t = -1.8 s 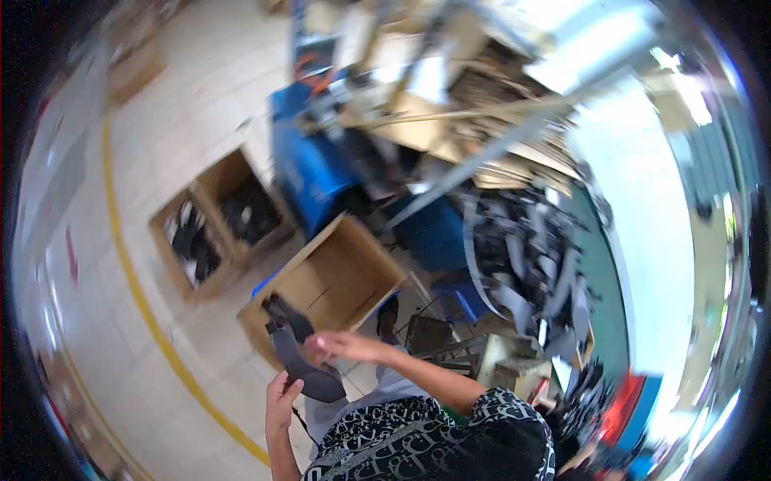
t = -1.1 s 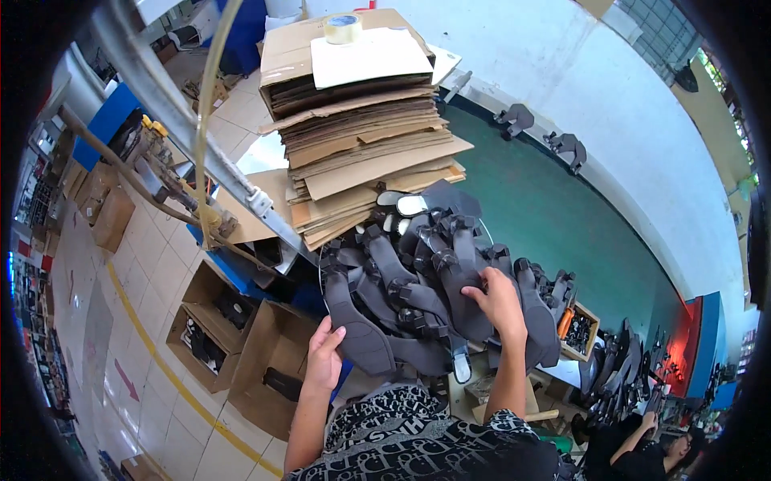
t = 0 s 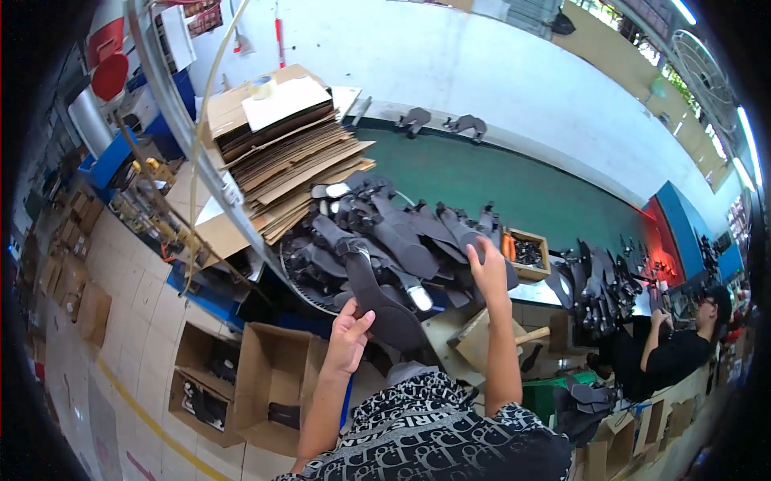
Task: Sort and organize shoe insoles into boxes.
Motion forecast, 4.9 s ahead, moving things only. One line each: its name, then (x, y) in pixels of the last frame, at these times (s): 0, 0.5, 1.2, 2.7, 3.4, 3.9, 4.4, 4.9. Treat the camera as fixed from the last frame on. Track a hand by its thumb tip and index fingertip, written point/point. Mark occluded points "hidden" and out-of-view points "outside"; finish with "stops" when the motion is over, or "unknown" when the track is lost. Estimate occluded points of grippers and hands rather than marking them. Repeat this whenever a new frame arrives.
dark gray heeled sole: (378, 301) (403, 276) (374, 289) (336, 278) (338, 326) (373, 325) (404, 319) (433, 285)
dark gray heeled sole: (470, 240) (431, 243) (438, 215) (371, 278) (374, 319) (403, 334) (425, 318) (454, 289)
left hand: (371, 315)/(372, 295) (398, 285)/(399, 272) (375, 300)/(371, 282) (351, 272)/(338, 263) (354, 319)/(340, 307) (390, 329)/(380, 312) (384, 317)/(383, 310) (334, 254)/(331, 245)
right hand: (465, 253)/(473, 244) (437, 248)/(436, 225) (464, 221)/(462, 209) (461, 258)/(475, 248) (454, 266)/(463, 254) (403, 324)/(399, 324) (425, 313)/(422, 304) (457, 284)/(456, 276)

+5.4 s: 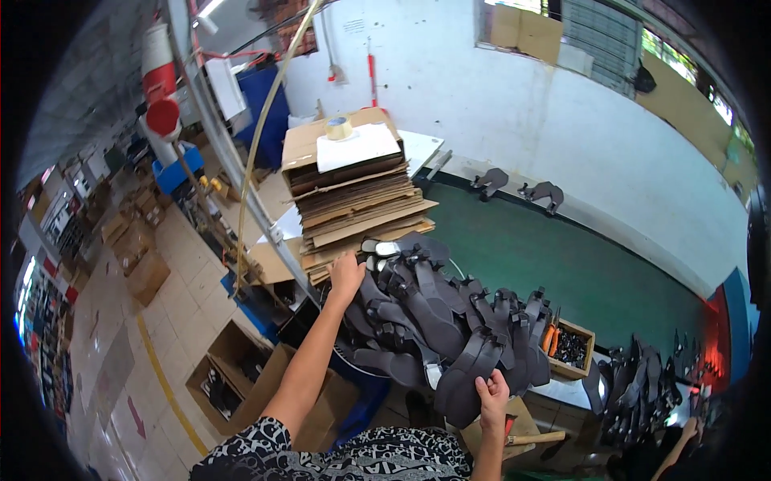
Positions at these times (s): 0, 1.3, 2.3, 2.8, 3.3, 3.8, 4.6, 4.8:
dark gray heeled sole: (458, 373) (494, 414) (348, 375) (333, 410) (301, 406) (322, 423) (303, 419) (297, 412)
dark gray heeled sole: (475, 382) (514, 416) (361, 391) (341, 403) (307, 393) (324, 415) (311, 416) (303, 405)
dark gray heeled sole: hidden (546, 286) (377, 368) hidden hidden hidden hidden hidden
left hand: (369, 263)/(358, 255) (549, 253)/(551, 246) (329, 357)/(356, 344) (326, 393)/(321, 389) (296, 401)/(296, 401) (310, 410)/(316, 411) (292, 428)/(293, 427) (301, 428)/(303, 426)
right hand: (480, 377)/(482, 369) (512, 424)/(506, 417) (381, 371)/(378, 367) (475, 272)/(487, 264) (308, 392)/(310, 392) (318, 400)/(321, 403) (319, 418)/(321, 418) (303, 398)/(305, 395)

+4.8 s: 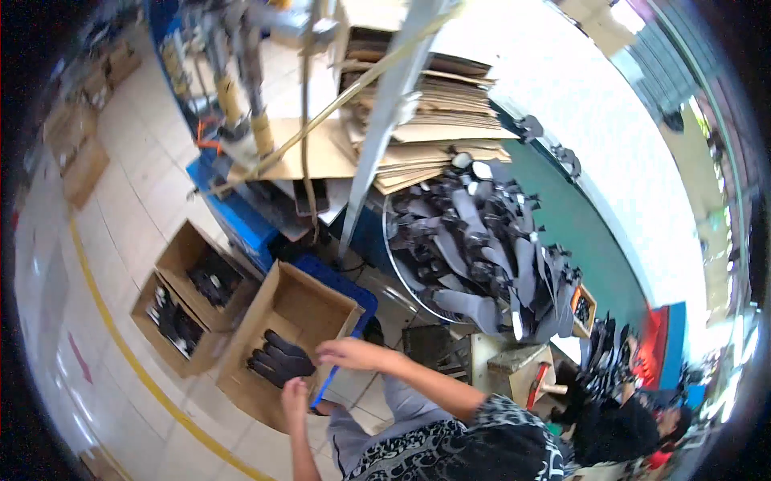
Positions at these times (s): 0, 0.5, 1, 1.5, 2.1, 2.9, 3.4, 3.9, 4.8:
dark gray heeled sole: hidden (476, 253) (494, 257) (476, 238) (311, 339) (289, 337) stops
dark gray heeled sole: hidden (524, 254) (529, 251) (507, 248) (330, 319) (303, 322) stops
dark gray heeled sole: hidden hidden hidden hidden hidden hidden (475, 215) (476, 203) (427, 337)
dark gray heeled sole: hidden hidden hidden hidden hidden hidden (516, 235) (527, 197) (497, 232)
left hand: (300, 384)/(299, 380) (455, 255)/(441, 245) (485, 250)/(477, 237) (491, 216)/(487, 188) (300, 333)/(302, 334) (288, 352)/(286, 350) (465, 223)/(465, 218) (474, 163)/(460, 146) (423, 312)/(423, 298)
right hand: (324, 360)/(319, 352) (516, 288)/(518, 276) (521, 276)/(533, 261) (496, 259)/(504, 248) (320, 302)/(317, 295) (317, 332)/(313, 326) (527, 242)/(533, 237) (537, 217)/(533, 214) (493, 235)/(496, 228)

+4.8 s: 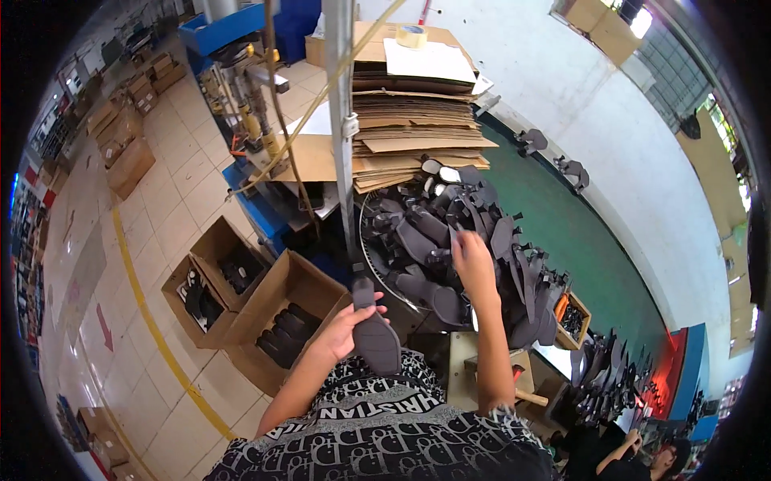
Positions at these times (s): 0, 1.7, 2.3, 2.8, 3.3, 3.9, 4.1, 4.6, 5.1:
dark gray heeled sole: (372, 331) (301, 340) (305, 303) stops
dark gray heeled sole: (458, 240) (315, 338) (313, 296) stops
gray sole with white heel: hidden hidden (419, 230) (435, 206) (425, 190) (405, 157) (405, 157) (405, 157) hidden
dark gray heeled sole: hidden hidden hidden (477, 234) (493, 230) (491, 224) (453, 219) (330, 324) (326, 297)
dark gray heeled sole: hidden hidden hidden hidden hidden (483, 191) (444, 216) (295, 321) (271, 357)
left hand: (372, 307)/(380, 297) (308, 359)/(307, 362) (338, 274)/(344, 269) (437, 213)/(426, 215) (462, 225)/(456, 209) (470, 166)/(469, 153) (444, 183)/(450, 166) (315, 302)/(316, 296) (296, 391)/(293, 390)
right hand: (455, 243)/(460, 237) (333, 341)/(332, 337) (513, 217)/(514, 215) (482, 245)/(491, 229) (496, 227)/(500, 226) (519, 216)/(510, 218) (455, 223)/(456, 225) (327, 298)/(329, 303) (325, 300)/(331, 296)

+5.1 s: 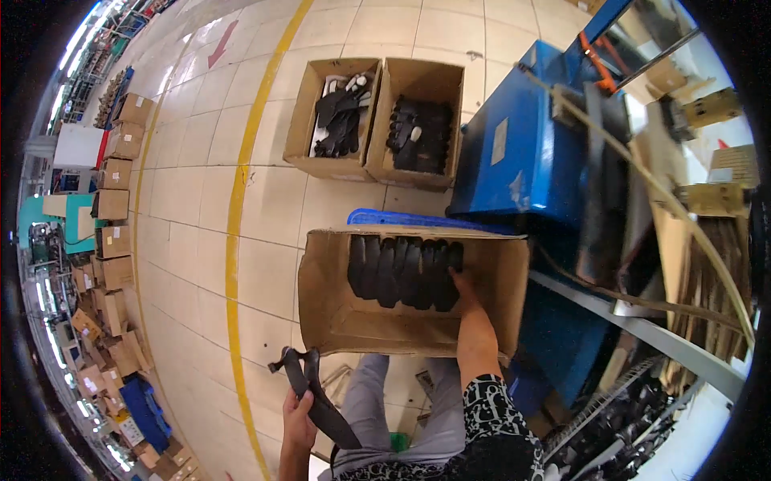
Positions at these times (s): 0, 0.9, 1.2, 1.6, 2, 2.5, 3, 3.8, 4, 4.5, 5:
dark gray heeled sole: (455, 271) (452, 260) (458, 281) (469, 279) (478, 275) stops
dark gray heeled sole: (323, 406) (381, 338) (432, 289) (441, 299) (465, 283) (456, 269) stops
left hand: (312, 390)/(311, 377) (373, 331)/(373, 317) (434, 275)/(425, 266) (468, 290)/(462, 281) (467, 282)/(462, 274) (412, 274)/(408, 265) (418, 263)/(418, 266) (386, 262)/(377, 253) (386, 288)/(385, 281) (542, 462)/(549, 455) (599, 474)/(617, 461)
right hand: (449, 267)/(458, 267) (439, 265)/(447, 263) (458, 282)/(460, 281) (491, 290)/(498, 281) (473, 292)/(476, 288) (444, 274)/(464, 269) (424, 275)/(431, 268) (437, 313)/(440, 302) (454, 433)/(457, 424) outside outside

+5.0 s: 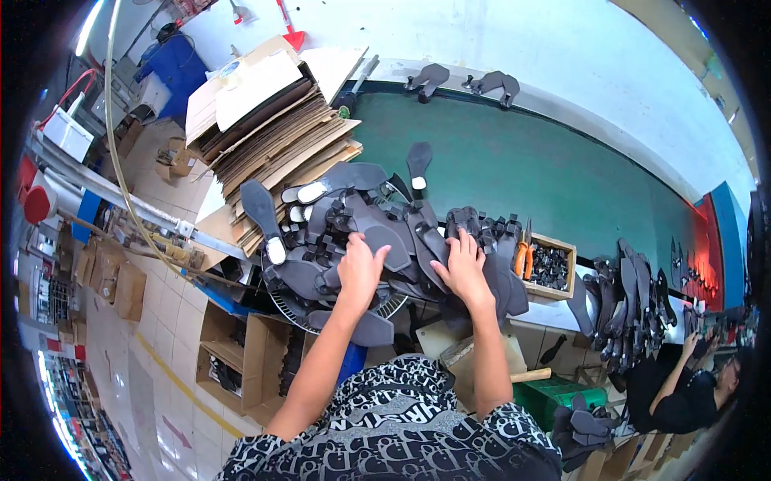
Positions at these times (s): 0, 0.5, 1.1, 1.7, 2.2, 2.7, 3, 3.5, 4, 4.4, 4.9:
dark gray heeled sole pair: (430, 253) (434, 251) (369, 350) (386, 400) (370, 410) (371, 420) (365, 407) (467, 382) (344, 395) (291, 382) (317, 366)
dark gray heeled sole: (368, 330) (368, 330) (368, 330) (368, 330) (390, 333) (352, 380) (266, 442) outside (267, 459) (240, 417) (244, 387)
dark gray heeled sole: hidden hidden hidden hidden hidden hidden (353, 246) (379, 211) (378, 370) (326, 374) (341, 366)
left hand: (380, 249)/(359, 237) (413, 258)/(398, 251) (372, 368)/(366, 344) (386, 403)/(383, 404) (372, 419)/(367, 422) (371, 423)/(371, 421) (368, 417)/(368, 411) (323, 298)/(308, 276) (351, 407)/(351, 387) (286, 387)/(288, 387) (313, 379)/(317, 383)
right hand: (435, 264)/(453, 241) (442, 263)/(461, 256) (387, 362)/(389, 362) (425, 329)/(434, 323) (426, 348)/(435, 340) (412, 386)/(411, 386) (392, 410)/(393, 403) (473, 403)/(482, 378) (326, 386)/(301, 368) (295, 378)/(296, 381) (321, 366)/(324, 362)

